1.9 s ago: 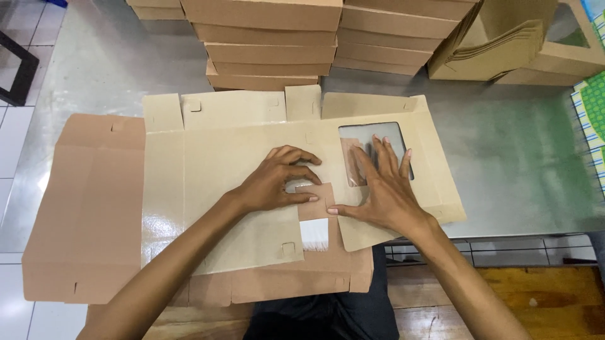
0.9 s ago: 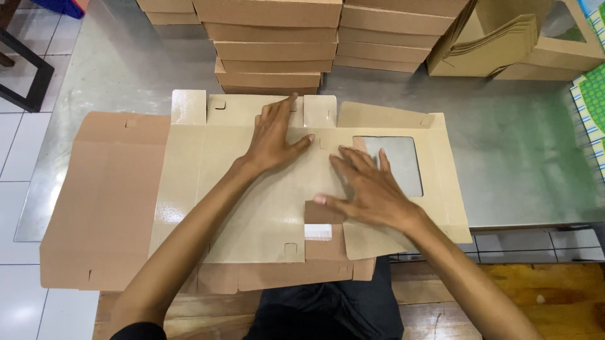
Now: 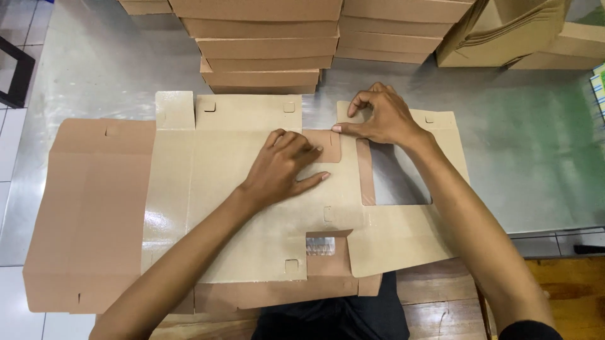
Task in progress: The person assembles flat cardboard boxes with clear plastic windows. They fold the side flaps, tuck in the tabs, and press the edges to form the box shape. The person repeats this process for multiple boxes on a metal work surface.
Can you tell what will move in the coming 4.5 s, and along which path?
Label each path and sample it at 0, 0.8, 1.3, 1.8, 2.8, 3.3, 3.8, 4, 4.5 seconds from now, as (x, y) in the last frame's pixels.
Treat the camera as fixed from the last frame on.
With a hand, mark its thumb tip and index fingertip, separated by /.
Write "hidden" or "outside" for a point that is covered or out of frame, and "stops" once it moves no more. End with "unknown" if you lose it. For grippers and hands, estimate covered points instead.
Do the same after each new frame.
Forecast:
flat cardboard box blank with window: (307, 187) (306, 187) (306, 189) (312, 190) (327, 169) (339, 159) (347, 191) (337, 191) (335, 200)
left hand: (325, 175)/(320, 154) (325, 172)/(319, 153) (327, 172)/(320, 155) (323, 172)/(317, 150) (341, 96)/(331, 91) (315, 162)/(404, 157) (319, 274)/(345, 252) (324, 270)/(337, 257) (346, 249)/(335, 248)
right hand: (340, 130)/(352, 118) (320, 134)/(335, 117) (341, 134)/(362, 113) (307, 134)/(331, 112) (359, 249)/(347, 228) (340, 189)/(345, 141) (383, 134)/(379, 123) (444, 134)/(441, 126) (462, 115)/(451, 106)

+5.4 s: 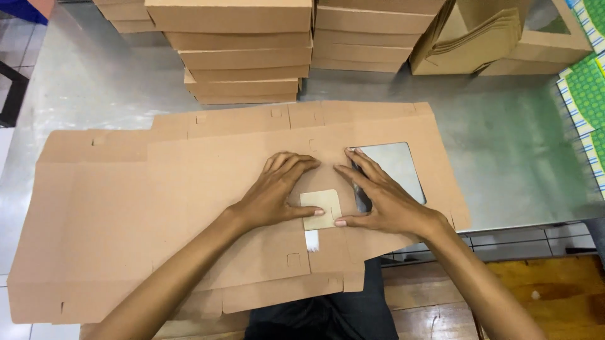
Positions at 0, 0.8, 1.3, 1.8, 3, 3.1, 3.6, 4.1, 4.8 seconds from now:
left hand: (318, 214)/(320, 167) (307, 164)/(316, 146) (308, 151)/(313, 112) (301, 158)/(301, 109) (308, 172)/(302, 113) (308, 172)/(303, 112) (308, 183)/(322, 149) (319, 207)/(316, 169) (315, 206)/(313, 168)
right hand: (340, 228)/(336, 170) (310, 228)/(321, 166) (310, 236)/(317, 172) (312, 239)/(318, 174) (308, 241)/(318, 182) (307, 241)/(319, 182) (306, 237)/(320, 181) (342, 161)/(338, 141) (312, 145)/(328, 122)

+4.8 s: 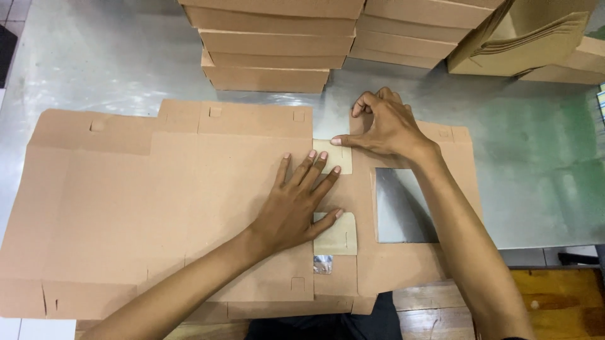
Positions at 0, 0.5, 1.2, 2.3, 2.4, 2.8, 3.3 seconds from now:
flat cardboard box blank with window: (312, 198) (316, 200) (319, 199) (325, 214) (327, 221) (328, 210) (331, 223)
left hand: (339, 214)/(338, 172) (339, 215)/(339, 173) (341, 216)/(340, 172) (356, 276)/(360, 244) (358, 293)/(364, 269) (354, 315)/(351, 278) (324, 281)/(356, 270)
right hand: (337, 144)/(355, 119) (310, 141)/(334, 116) (346, 145)/(370, 112) (338, 143)/(340, 137) (348, 147)/(351, 143) (338, 169)/(335, 140) (376, 234)/(361, 205)

